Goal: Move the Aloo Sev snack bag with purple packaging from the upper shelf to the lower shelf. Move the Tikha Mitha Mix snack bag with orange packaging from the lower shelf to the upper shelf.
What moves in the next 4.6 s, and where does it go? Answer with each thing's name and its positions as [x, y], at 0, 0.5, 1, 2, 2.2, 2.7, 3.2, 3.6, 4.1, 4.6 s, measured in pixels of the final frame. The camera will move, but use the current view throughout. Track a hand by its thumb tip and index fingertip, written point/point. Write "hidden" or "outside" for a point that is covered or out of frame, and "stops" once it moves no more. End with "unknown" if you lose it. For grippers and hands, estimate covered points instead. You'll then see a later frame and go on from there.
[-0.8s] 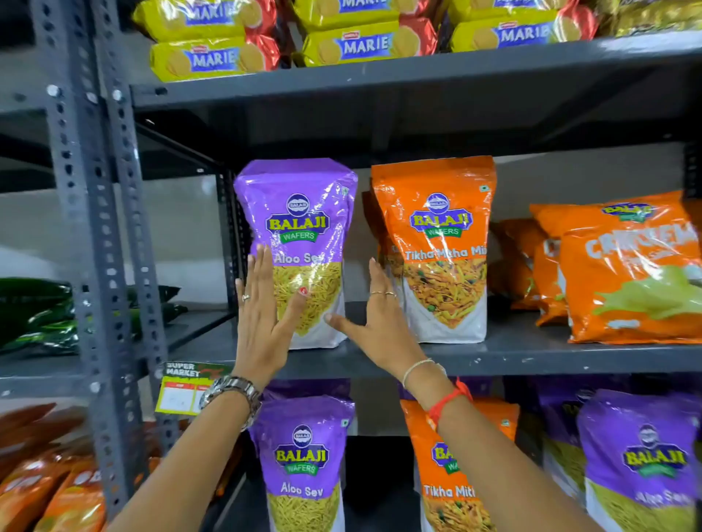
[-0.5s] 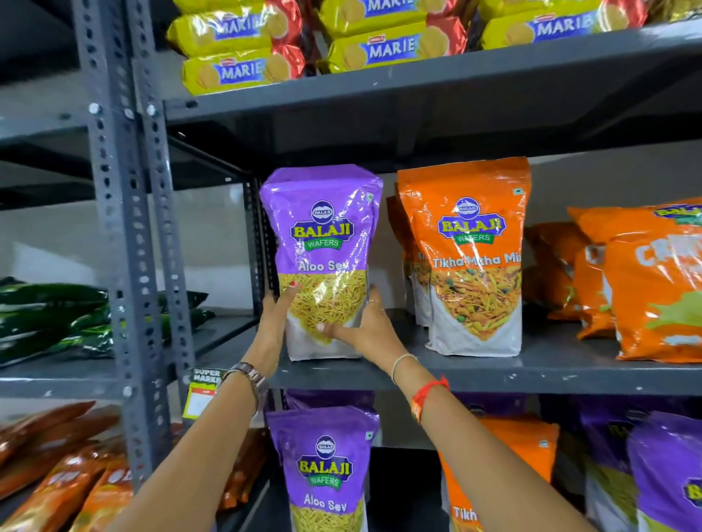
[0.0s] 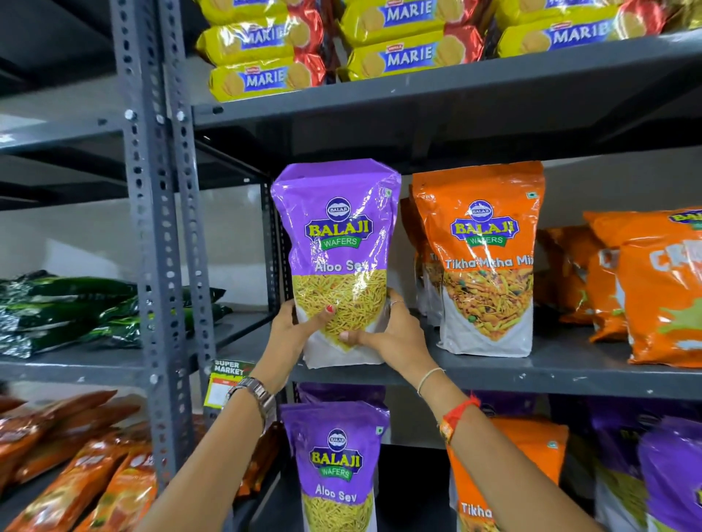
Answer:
purple Balaji Aloo Sev bag: [339, 261] [372, 326] [369, 489] [395, 482] [402, 489] stops
orange Balaji Tikha Mitha Mix bag: [502, 485] [502, 485] [502, 485] [502, 485] [502, 485] [499, 490] [526, 505] [469, 413] [363, 258] [344, 262]
left hand: [333, 313]/[321, 302] [382, 431]/[333, 394] outside outside outside outside/[465, 524] outside [453, 514]/[432, 472] [349, 330]/[346, 311] [330, 312]/[325, 300]
right hand: [337, 336]/[374, 290] [394, 458]/[419, 388] outside/[424, 522] outside outside outside outside outside/[518, 510] [378, 339]/[404, 321] [350, 314]/[379, 323]

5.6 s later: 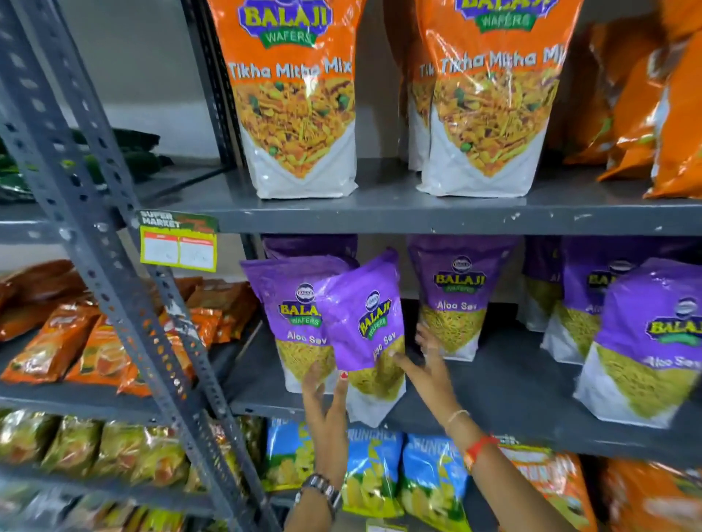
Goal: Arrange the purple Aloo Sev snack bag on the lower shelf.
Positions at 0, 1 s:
purple Balaji Aloo Sev bag: [367, 336] [447, 325]
left hand: [342, 378]/[322, 358] [410, 352]/[418, 352]
right hand: [390, 358]/[410, 327] [439, 357]/[462, 353]

